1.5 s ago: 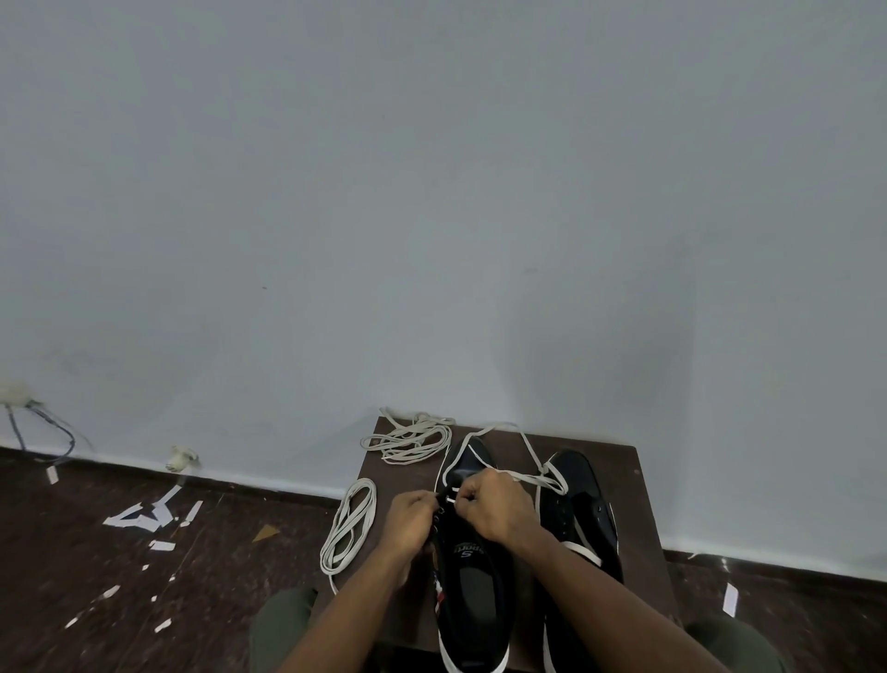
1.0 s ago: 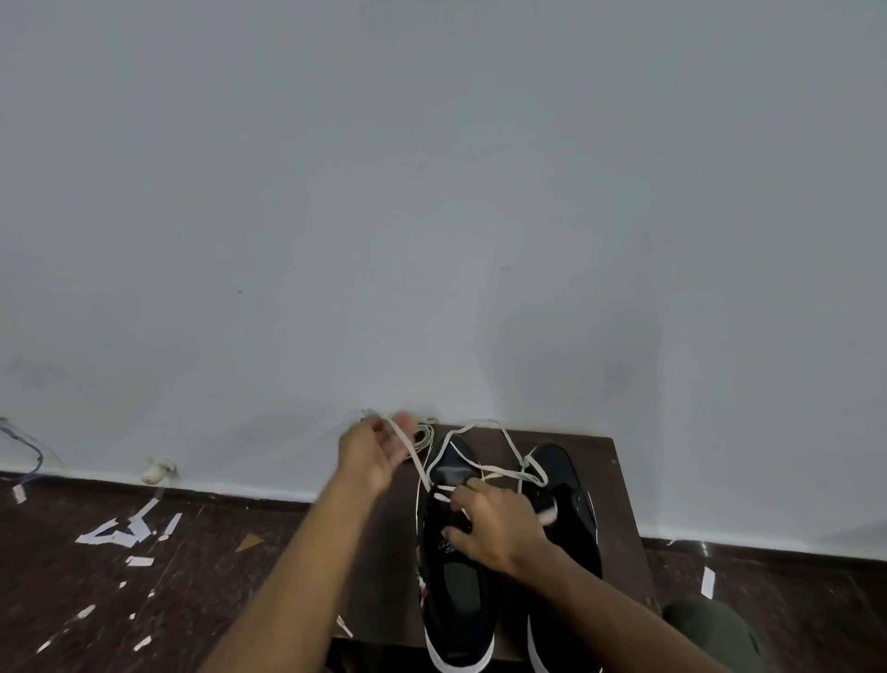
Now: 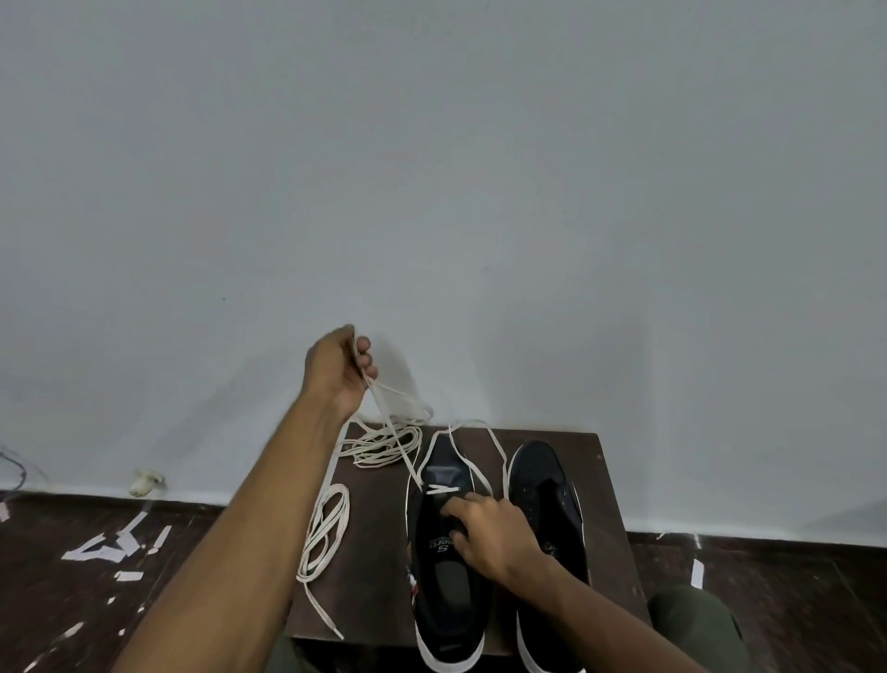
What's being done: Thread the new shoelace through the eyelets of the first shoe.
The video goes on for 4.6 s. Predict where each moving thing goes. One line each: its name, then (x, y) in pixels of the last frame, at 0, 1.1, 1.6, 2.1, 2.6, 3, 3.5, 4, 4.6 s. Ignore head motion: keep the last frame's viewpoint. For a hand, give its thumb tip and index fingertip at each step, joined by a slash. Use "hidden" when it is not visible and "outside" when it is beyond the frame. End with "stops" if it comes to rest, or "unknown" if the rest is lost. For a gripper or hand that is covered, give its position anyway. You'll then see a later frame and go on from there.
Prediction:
white flat shoelace: (419, 479) (442, 487) (441, 457) (461, 474) (465, 472) (466, 471) (465, 473) (448, 483) (466, 491)
left hand: (353, 336)/(352, 338) (422, 467)/(432, 469) (436, 433)/(442, 433) (442, 487)/(450, 492) (456, 492)/(461, 496) (448, 488)/(459, 489) (441, 489)/(434, 471) (432, 489)/(435, 503) (422, 484)/(422, 512)
right hand: (455, 527)/(443, 505) (460, 455)/(457, 459) (445, 460)/(444, 462) (468, 493)/(473, 488) (477, 498)/(474, 498) (484, 487)/(476, 500) (522, 391)/(516, 397) (471, 494)/(480, 496) (507, 412)/(508, 407)

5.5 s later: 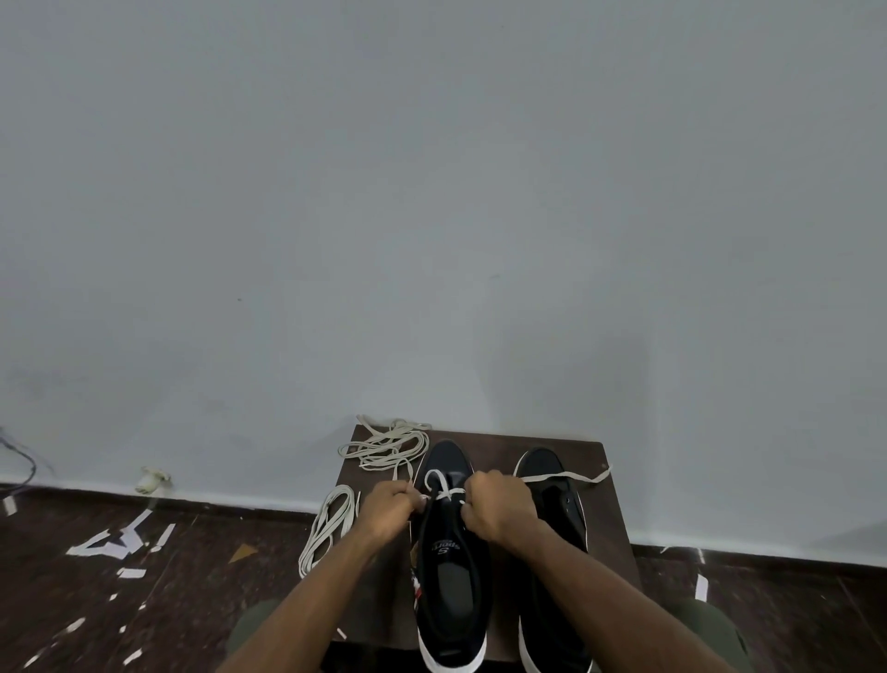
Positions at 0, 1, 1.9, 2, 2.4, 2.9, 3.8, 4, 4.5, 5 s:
white flat shoelace: (445, 491) (453, 490) (461, 492) (471, 489) (475, 489) (462, 490) (468, 491) (462, 493) (462, 488) (463, 496)
left hand: (415, 510)/(425, 515) (431, 499)/(434, 509) (436, 474)/(437, 466) (460, 474)/(469, 470) (448, 457)/(458, 471) (424, 463)/(416, 481) (420, 472)/(436, 467) (454, 482)/(456, 459) (446, 484)/(460, 440) (456, 515)/(446, 504)
right hand: (470, 500)/(476, 498) (482, 495)/(486, 484) (490, 462)/(476, 457) (492, 437)/(480, 422) (511, 400)/(507, 383) (506, 450)/(506, 437) (531, 471)/(523, 450) (472, 493)/(462, 457) (466, 487)/(457, 494) (480, 476)/(472, 477)

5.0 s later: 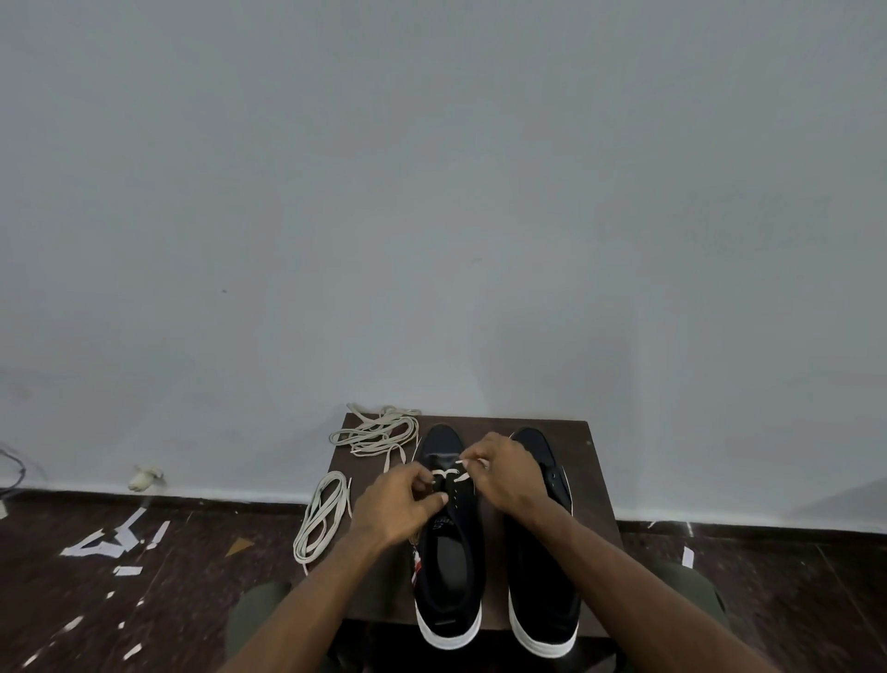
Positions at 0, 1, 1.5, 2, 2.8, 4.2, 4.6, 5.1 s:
white flat shoelace: (452, 475) (434, 475) (437, 475) (434, 478) (412, 450) (412, 475) (426, 484) (408, 483)
left hand: (445, 492)/(435, 483) (429, 494)/(434, 501) (426, 484)/(422, 504) (384, 408)/(391, 409) (315, 246)/(321, 251) (401, 422)/(405, 437) (425, 482)/(423, 482) (443, 389)/(448, 403)
right hand: (468, 455)/(460, 456) (440, 488)/(434, 497) (445, 492)/(437, 488) (439, 515)/(465, 516) (440, 521)/(460, 522) (451, 523)/(464, 516) (451, 524)/(458, 508) (416, 468)/(421, 440)

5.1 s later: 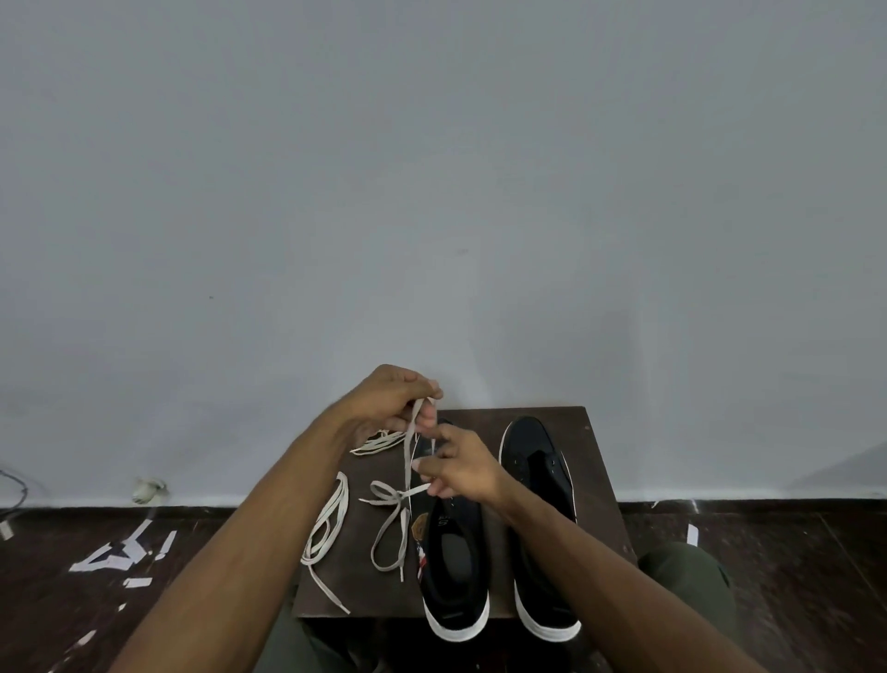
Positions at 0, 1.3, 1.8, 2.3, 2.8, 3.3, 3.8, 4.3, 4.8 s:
white flat shoelace: (406, 479) (430, 457) (452, 460) (456, 460) (456, 459) (452, 462) (448, 469) (458, 471) (445, 473)
left hand: (436, 383)/(442, 397) (339, 344)/(341, 342) (445, 480)/(449, 488) (454, 480)/(457, 477) (448, 483)/(454, 482) (444, 483)/(435, 464) (435, 477)/(434, 493) (428, 479)/(433, 492) (424, 490)/(436, 487)
right hand: (414, 463)/(418, 435) (440, 477)/(450, 488) (472, 483)/(468, 482) (479, 482)/(471, 485) (472, 484)/(468, 486) (498, 425)/(494, 434) (480, 459)/(476, 453) (520, 384)/(518, 397) (472, 484)/(463, 475)

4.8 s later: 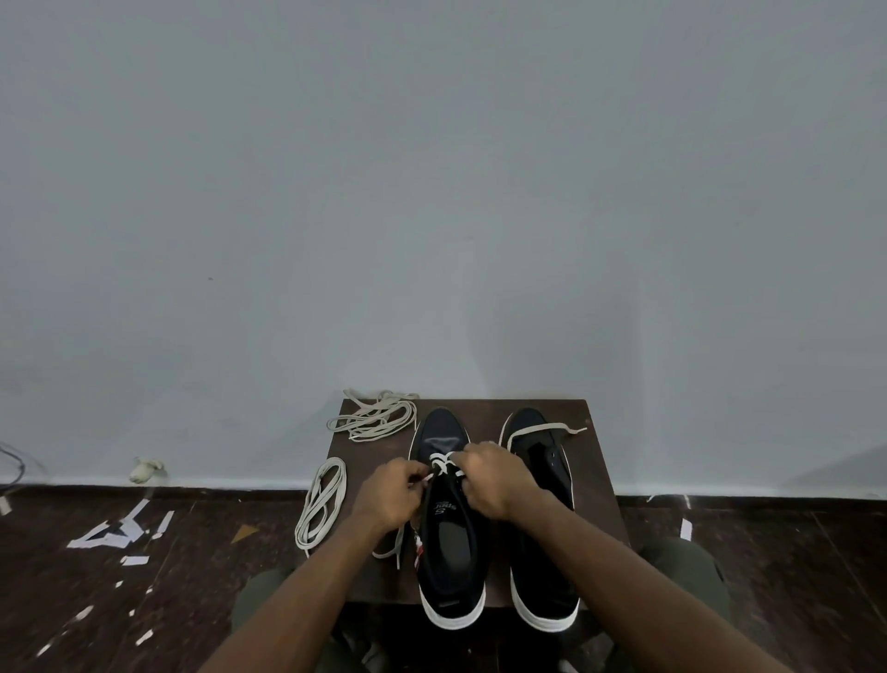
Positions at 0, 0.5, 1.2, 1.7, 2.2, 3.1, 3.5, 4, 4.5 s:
white flat shoelace: (443, 462) (445, 463) (446, 462) (473, 436) (447, 463) (449, 467) (444, 467) (431, 475) (433, 468)
left hand: (422, 479)/(434, 476) (423, 479)/(428, 478) (421, 454)/(424, 449) (484, 443)/(493, 458) (371, 442)/(368, 461) (435, 478)/(434, 462) (431, 491)/(440, 496) (424, 495)/(435, 491) (425, 486)/(429, 490)
right hand: (471, 474)/(462, 465) (471, 471)/(468, 476) (464, 446)/(466, 456) (462, 359)/(455, 365) (538, 401)/(533, 411) (476, 449)/(472, 458) (457, 466)/(451, 476) (439, 481)/(441, 483) (440, 483)/(441, 493)

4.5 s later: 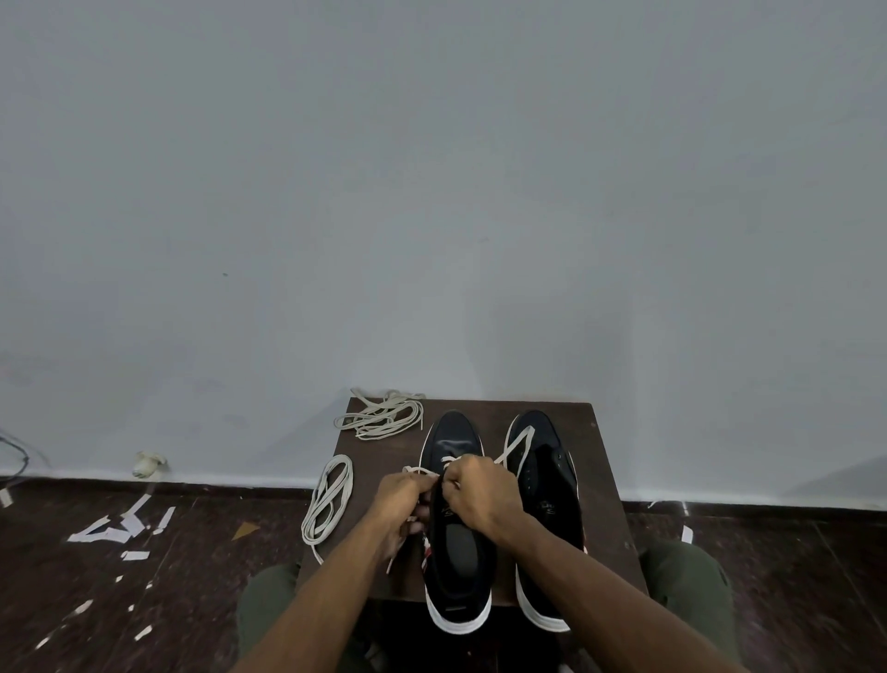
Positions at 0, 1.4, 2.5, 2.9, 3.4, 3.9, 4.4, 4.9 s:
white flat shoelace: (442, 466) (431, 469) (423, 461) (431, 455) (452, 458) (452, 457) (453, 463) (463, 462)
left hand: (434, 484)/(438, 488) (394, 400)/(403, 395) (434, 361)/(431, 380) (429, 355)/(447, 369) (397, 417)/(402, 435) (333, 373)/(329, 374) (449, 445)/(451, 451) (457, 485)/(461, 484)
right hand: (449, 481)/(450, 491) (473, 498)/(477, 496) (439, 458)/(438, 452) (443, 414)/(432, 426) (523, 376)/(518, 376) (497, 419)/(486, 424) (468, 494)/(475, 495) (495, 484)/(479, 498)

